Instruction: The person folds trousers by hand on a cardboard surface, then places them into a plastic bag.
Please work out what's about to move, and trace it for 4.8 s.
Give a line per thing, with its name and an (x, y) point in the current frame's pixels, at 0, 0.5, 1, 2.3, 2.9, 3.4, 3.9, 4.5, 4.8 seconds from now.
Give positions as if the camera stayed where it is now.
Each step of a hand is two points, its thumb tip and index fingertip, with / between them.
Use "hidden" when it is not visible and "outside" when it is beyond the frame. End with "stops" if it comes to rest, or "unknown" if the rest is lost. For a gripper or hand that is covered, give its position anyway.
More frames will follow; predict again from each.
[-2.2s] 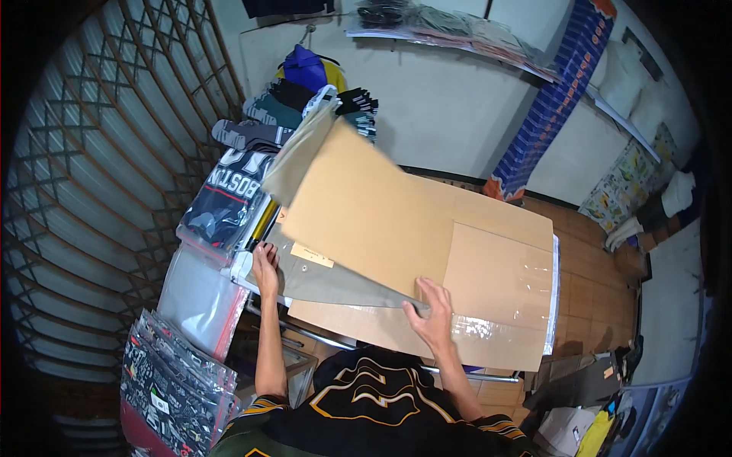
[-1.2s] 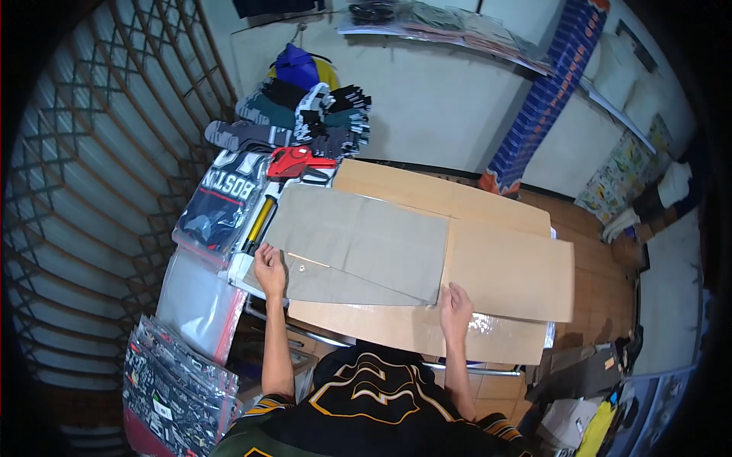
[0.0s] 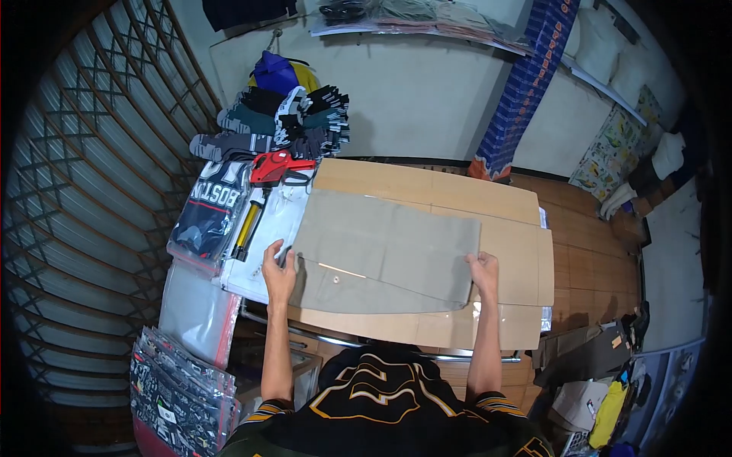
khaki trousers: (383, 254) (422, 262) (416, 262) (420, 259) (384, 258) (357, 297) (378, 257) stops
cardboard folding board with flap: (494, 260) (494, 260) (494, 260) (502, 259) (474, 199) (354, 210) (512, 241) (490, 258) (490, 258)
left hand: (290, 252)/(281, 241) (347, 247)/(337, 236) (341, 241)/(334, 248) (335, 246)/(330, 248) (331, 249)/(328, 245) (319, 250)/(319, 249) (331, 250)/(326, 254) (327, 252)/(324, 256) (327, 255)/(323, 244)
right hand: (469, 256)/(467, 260) (504, 267)/(510, 268) (500, 264)/(506, 263) (564, 287)/(574, 286) (476, 285)/(461, 266) (389, 282)/(409, 262) (434, 290)/(430, 304) (392, 229)/(394, 215) (386, 229)/(387, 213)

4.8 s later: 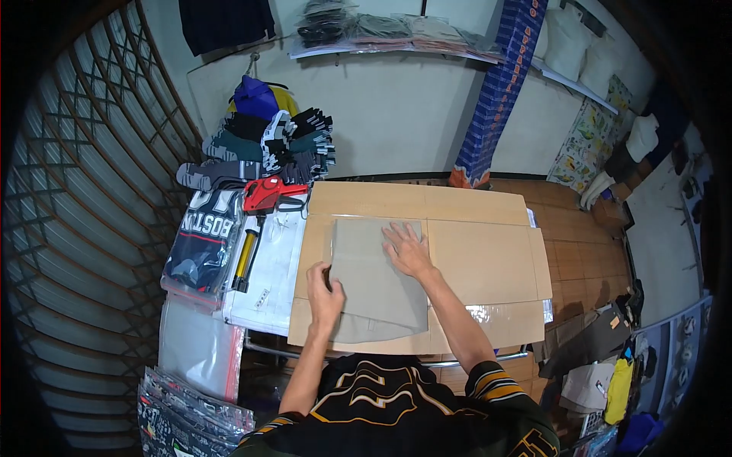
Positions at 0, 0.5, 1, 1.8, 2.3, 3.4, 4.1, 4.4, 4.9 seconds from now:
khaki trousers: (377, 280) (371, 275) (370, 256) stops
clear plastic bag with red strip: (199, 346) (199, 346) (199, 346) (199, 346) (199, 346) (196, 348) (197, 346) (196, 344) (359, 294)
left hand: (333, 278)/(328, 267) (380, 268)/(351, 245) (407, 258)/(387, 221) (413, 264)/(399, 224) (368, 293)/(360, 278) (235, 356)/(231, 356) (211, 359)/(214, 359) (218, 336)/(223, 333) (368, 284)/(369, 289)
right hand: (388, 246)/(387, 231) (401, 251)/(404, 235) (431, 290)/(436, 277) (462, 296)/(466, 290) (435, 278)/(445, 265) unknown

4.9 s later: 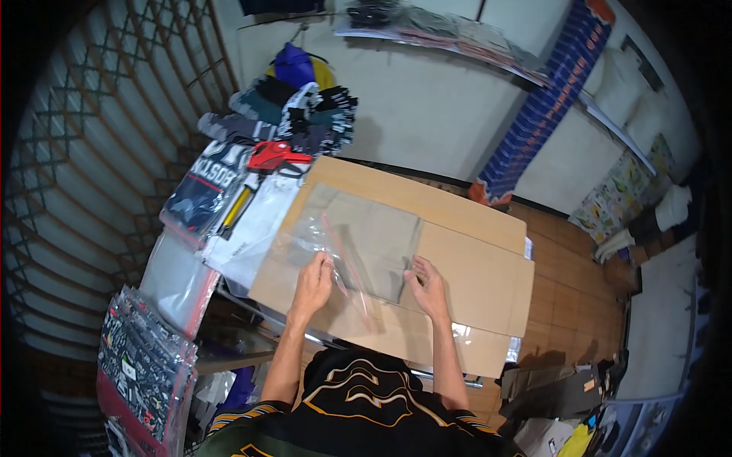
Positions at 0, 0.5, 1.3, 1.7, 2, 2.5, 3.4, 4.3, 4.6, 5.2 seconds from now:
clear plastic bag with red strip: (320, 268) (410, 305) (532, 279) (553, 294) (544, 308) (541, 296) (524, 295) (486, 292) (483, 297) (489, 288)
left hand: (327, 260)/(328, 266) (452, 301)/(446, 303) (485, 327)/(490, 315) (515, 273)/(517, 266) (534, 263)/(534, 257) (536, 256)/(534, 250) (507, 248)/(505, 244) (447, 228)/(447, 225) (435, 232)/(442, 225) (404, 250)/(414, 227)
right hand: (405, 275)/(415, 257) (460, 287)/(476, 260) (553, 320)/(555, 316) (544, 340)/(545, 340) (528, 341)/(530, 341) (524, 333)/(527, 336) (489, 335)/(491, 338) (422, 318)/(425, 325) (420, 320)/(422, 328) (443, 277)/(446, 281)

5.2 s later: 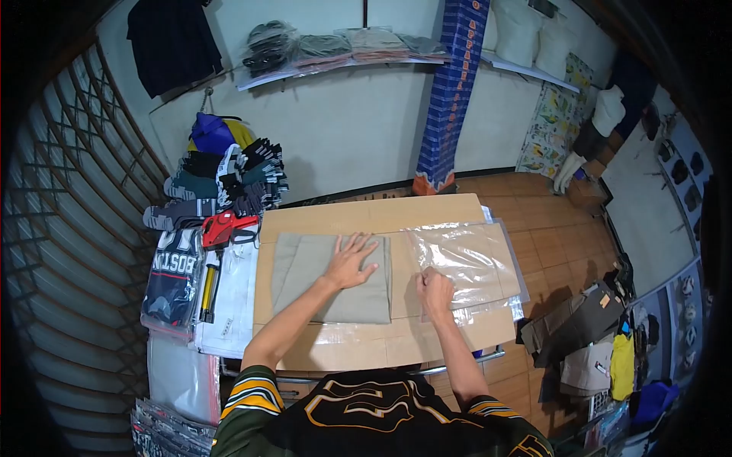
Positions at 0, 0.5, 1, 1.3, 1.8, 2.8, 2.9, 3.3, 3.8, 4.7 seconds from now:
khaki trousers: (333, 278) (358, 272) (365, 266) (369, 266) (370, 267) (382, 272) (384, 272) (408, 268) (426, 270) (481, 264)
left hand: (375, 267)/(375, 243) (407, 272)/(411, 249) (416, 263)/(414, 240) (404, 303)/(408, 273) (409, 312)/(412, 285) (367, 300)/(358, 275) (368, 301)/(357, 276) (398, 299)/(388, 275) (387, 312)/(386, 272) (447, 308)/(446, 269)
right hand: (420, 275)/(425, 277) (427, 266)/(431, 273) (426, 296)/(430, 297) (425, 318)/(428, 318) (419, 315)/(426, 314) (419, 312)/(424, 315) (419, 310)/(423, 312) (419, 309)/(422, 312) (446, 314)/(449, 320) (512, 295)/(511, 300)

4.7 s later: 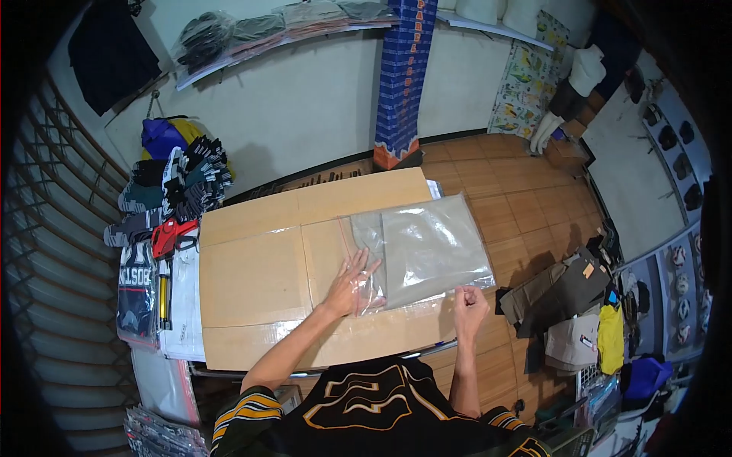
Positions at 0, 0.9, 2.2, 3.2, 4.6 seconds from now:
khaki trousers: (421, 251) (419, 250) (472, 234) (399, 257) (384, 251)
clear plastic bag with red strip: (416, 254) (413, 253) (463, 234) (399, 268) (384, 262)
left hand: (383, 303)/(379, 260) (340, 278)/(337, 272) (347, 282)/(339, 260) (349, 314)/(340, 309) (317, 312)/(322, 316)
right hand: (460, 286)/(460, 291) (465, 239)/(464, 239) (542, 212)/(534, 200) (452, 253)/(455, 245) (432, 321)/(433, 321)

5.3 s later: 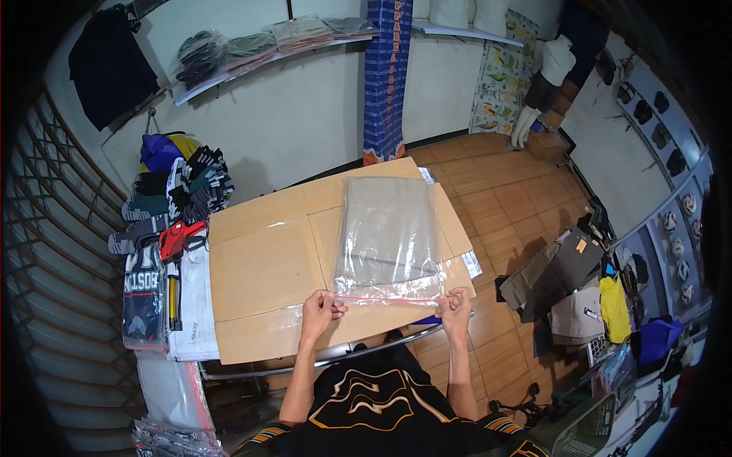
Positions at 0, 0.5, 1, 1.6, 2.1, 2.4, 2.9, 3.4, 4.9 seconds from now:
left hand: (330, 293)/(334, 298) (335, 292)/(339, 301) (340, 291)/(343, 300) (345, 293)/(340, 291) (343, 296)/(331, 283) (344, 295)/(336, 284) (348, 296)/(342, 288) (350, 297)/(345, 287) (368, 296)/(364, 289)
right hand: (442, 294)/(449, 292) (434, 296)/(444, 290) (432, 297)/(445, 289) (428, 297)/(445, 289) (423, 299)/(437, 291) (426, 299)/(440, 292) (422, 299)/(435, 293) (418, 299)/(432, 291) (405, 298)/(420, 293)

